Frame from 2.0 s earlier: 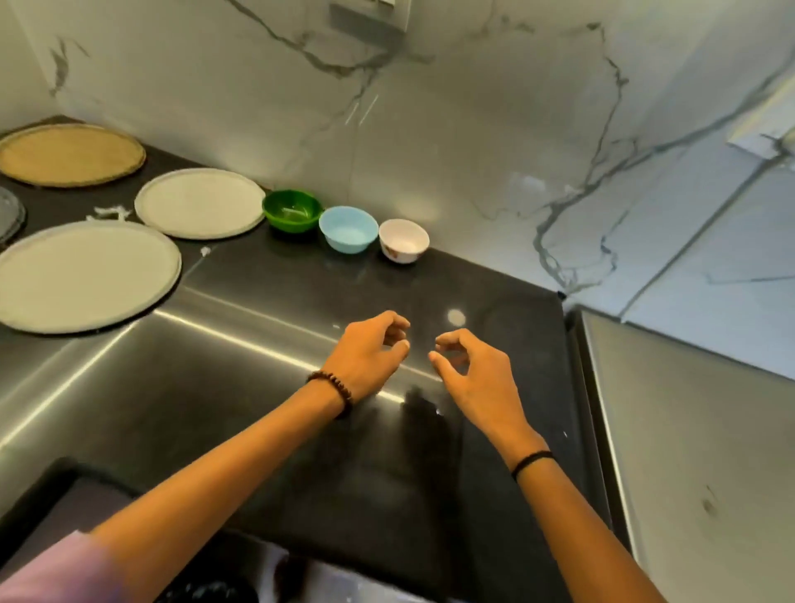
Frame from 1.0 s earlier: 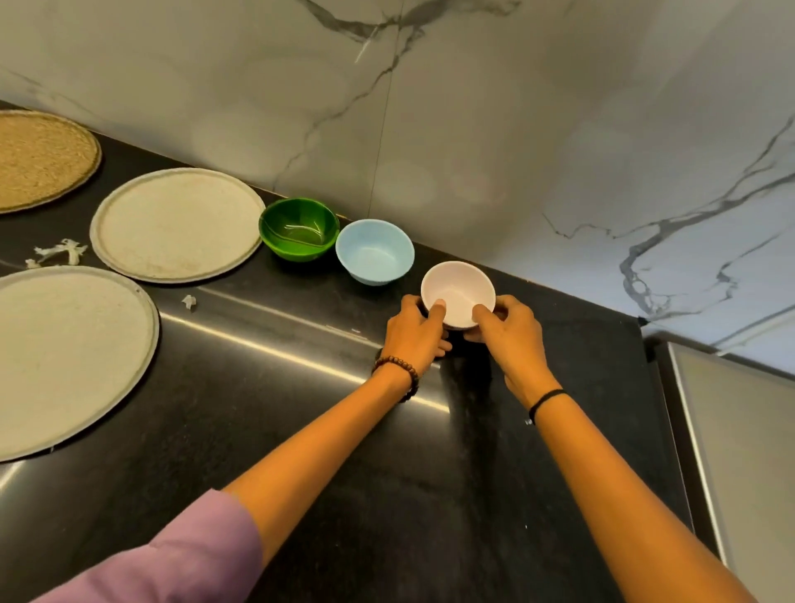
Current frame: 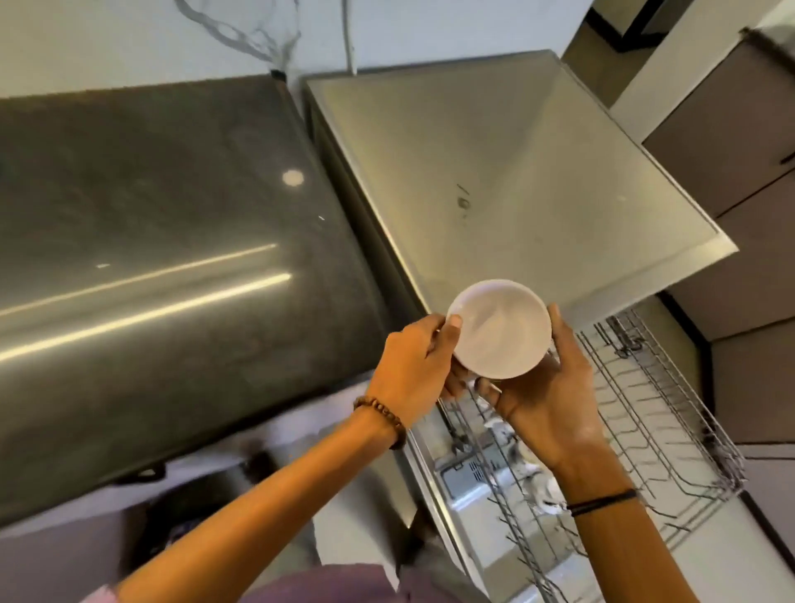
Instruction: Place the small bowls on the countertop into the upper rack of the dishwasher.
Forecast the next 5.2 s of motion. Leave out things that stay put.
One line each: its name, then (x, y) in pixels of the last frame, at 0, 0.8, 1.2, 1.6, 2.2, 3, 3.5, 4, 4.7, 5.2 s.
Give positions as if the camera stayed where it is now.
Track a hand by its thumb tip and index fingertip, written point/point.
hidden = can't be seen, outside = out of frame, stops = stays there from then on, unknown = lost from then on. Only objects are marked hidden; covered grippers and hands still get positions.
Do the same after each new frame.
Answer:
small white floral bowl: (499, 328) (600, 369) (565, 342) (563, 348) stops
small light blue bowl: outside outside outside outside outside outside outside outside outside (51, 160)
left hand: (457, 318)/(464, 337) (540, 405)/(537, 397) (512, 413)/(514, 402) (509, 415)/(511, 407) (535, 424)/(530, 415) (389, 396)/(383, 376) (69, 260)/(71, 246) outside outside outside
right hand: (544, 312)/(489, 316) (618, 353)/(601, 354) (554, 345)/(574, 338) (552, 357)/(577, 349) (560, 396)/(572, 380) (429, 367)/(427, 346) (65, 233)/(66, 211) outside outside (25, 90)/(53, 130)

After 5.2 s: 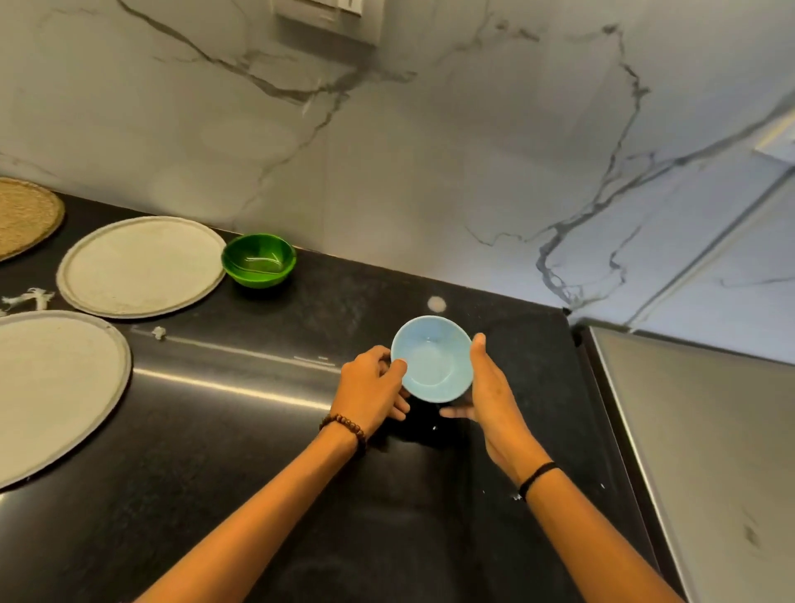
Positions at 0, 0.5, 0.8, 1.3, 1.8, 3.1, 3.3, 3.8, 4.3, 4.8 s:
small light blue bowl: (434, 358) (614, 538) outside outside outside outside outside outside outside outside
left hand: (402, 359)/(404, 361) (583, 537)/(580, 536) outside outside outside outside outside outside outside outside
right hand: (478, 335)/(454, 344) (702, 553)/(655, 541) outside outside outside outside outside outside outside outside

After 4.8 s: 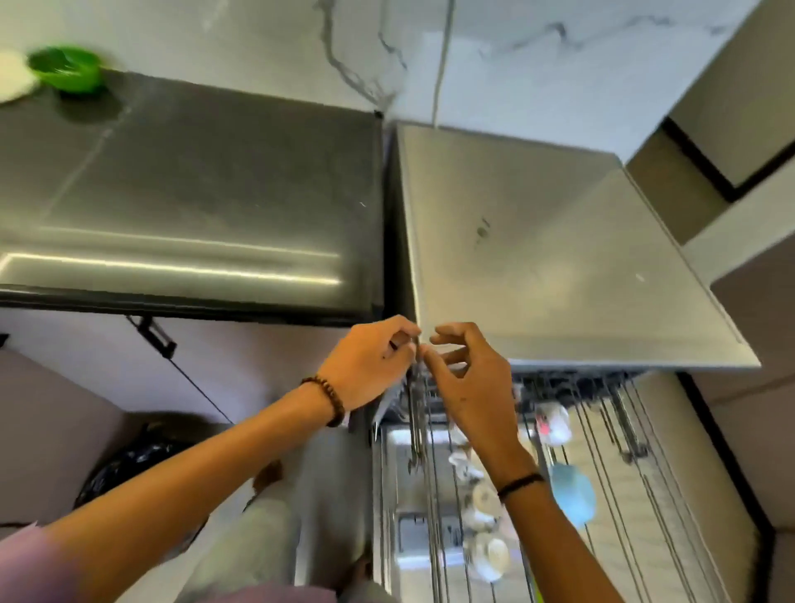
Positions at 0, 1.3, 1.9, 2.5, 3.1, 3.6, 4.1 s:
small green bowl: (66, 68) (66, 68) (75, 72) (181, 112) (326, 246) (520, 487) (606, 572)
left hand: (412, 347)/(419, 335) (34, 64)/(26, 68) (44, 71)/(49, 75) (146, 108)/(153, 109) (290, 240)/(297, 240) (489, 464)/(492, 472) (581, 546)/(564, 554)
right hand: (422, 346)/(436, 332) (85, 57)/(103, 63) (85, 68)/(97, 69) (196, 103)/(193, 110) (373, 235)/(346, 244) (578, 499)/(535, 474) (658, 596)/(606, 558)

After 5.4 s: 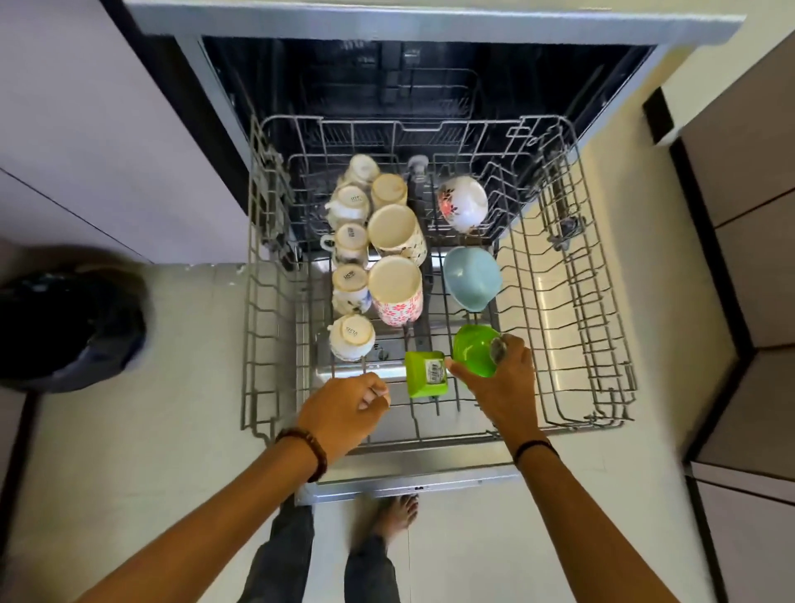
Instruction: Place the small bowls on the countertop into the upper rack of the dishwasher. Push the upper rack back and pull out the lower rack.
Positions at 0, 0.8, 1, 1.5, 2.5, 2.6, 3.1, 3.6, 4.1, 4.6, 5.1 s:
small green bowl: (478, 349) (449, 115) stops
upper dishwasher rack: (437, 280) (432, 285) (430, 285) (426, 260) (421, 153) (422, 142) (420, 126) (410, 109) (412, 109) (411, 116) (411, 116)
left hand: (388, 394)/(387, 394) (388, 455)/(399, 429) (387, 452)/(401, 424) (385, 410)/(396, 388) (367, 239)/(376, 240) (368, 220)/(377, 231) (361, 190)/(370, 187) (365, 136)/(368, 137) (363, 140)/(369, 133) (346, 202)/(368, 158) (333, 249)/(332, 231)
right hand: (444, 368)/(495, 342) (471, 384)/(496, 372) (466, 384)/(489, 369) (458, 348)/(480, 333) (446, 202)/(463, 199) (444, 213)/(462, 204) (434, 198)/(456, 175) (426, 139)/(448, 116) (426, 142)/(447, 116) (420, 195)/(436, 161) (395, 238)/(399, 204)

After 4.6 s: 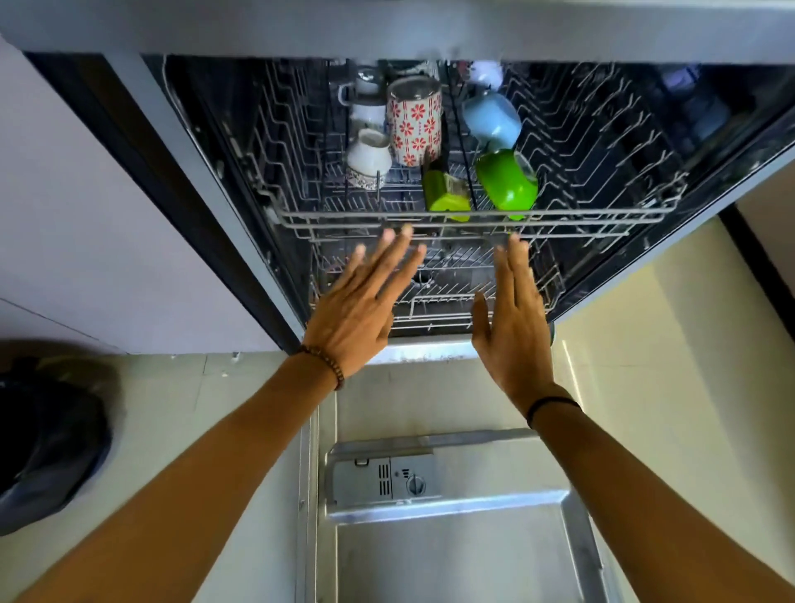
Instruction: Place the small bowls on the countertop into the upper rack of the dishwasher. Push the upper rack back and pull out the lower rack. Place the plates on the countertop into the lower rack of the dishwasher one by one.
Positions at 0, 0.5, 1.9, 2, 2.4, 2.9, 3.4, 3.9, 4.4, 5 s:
lower dishwasher rack: (432, 288) (429, 284) (441, 350) (445, 367) (461, 445) (456, 447) (463, 424) stops
left hand: (379, 301)/(413, 245) (353, 349)/(351, 323) (353, 504)/(363, 475) (353, 541)/(365, 508) outside outside outside unknown
right hand: (485, 291)/(507, 246) (435, 336)/(439, 291) (430, 477)/(440, 467) (429, 509)/(440, 503) outside outside outside unknown

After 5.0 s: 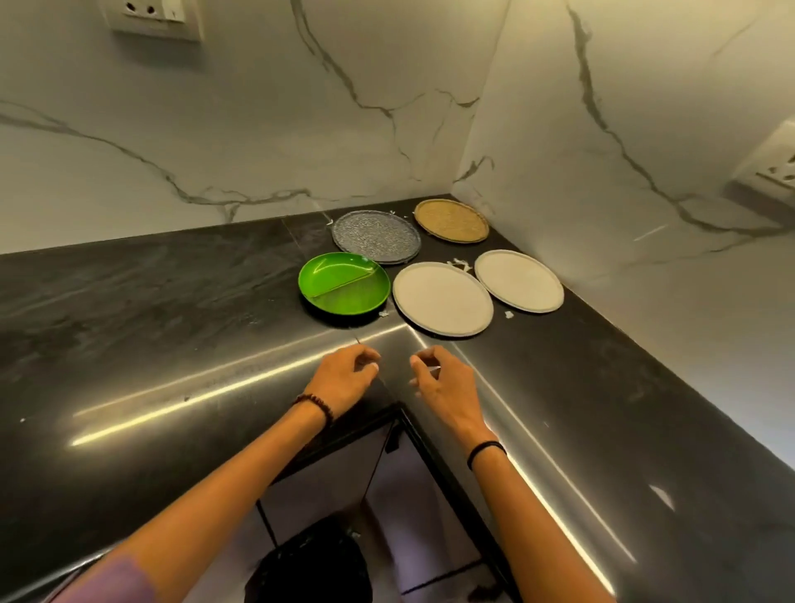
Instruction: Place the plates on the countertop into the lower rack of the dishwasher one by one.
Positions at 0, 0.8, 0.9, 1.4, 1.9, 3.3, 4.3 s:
green leaf-pattern plate: (344, 283) (344, 284) (346, 285) (383, 332) (471, 515) outside outside
left hand: (374, 365)/(379, 359) (321, 304)/(310, 305) (322, 309)/(319, 309) (344, 356)/(347, 359) (406, 532)/(410, 535) outside outside
right hand: (416, 360)/(414, 362) (358, 314)/(359, 320) (359, 318)/(356, 317) (381, 378)/(382, 366) (452, 597)/(466, 574) outside outside

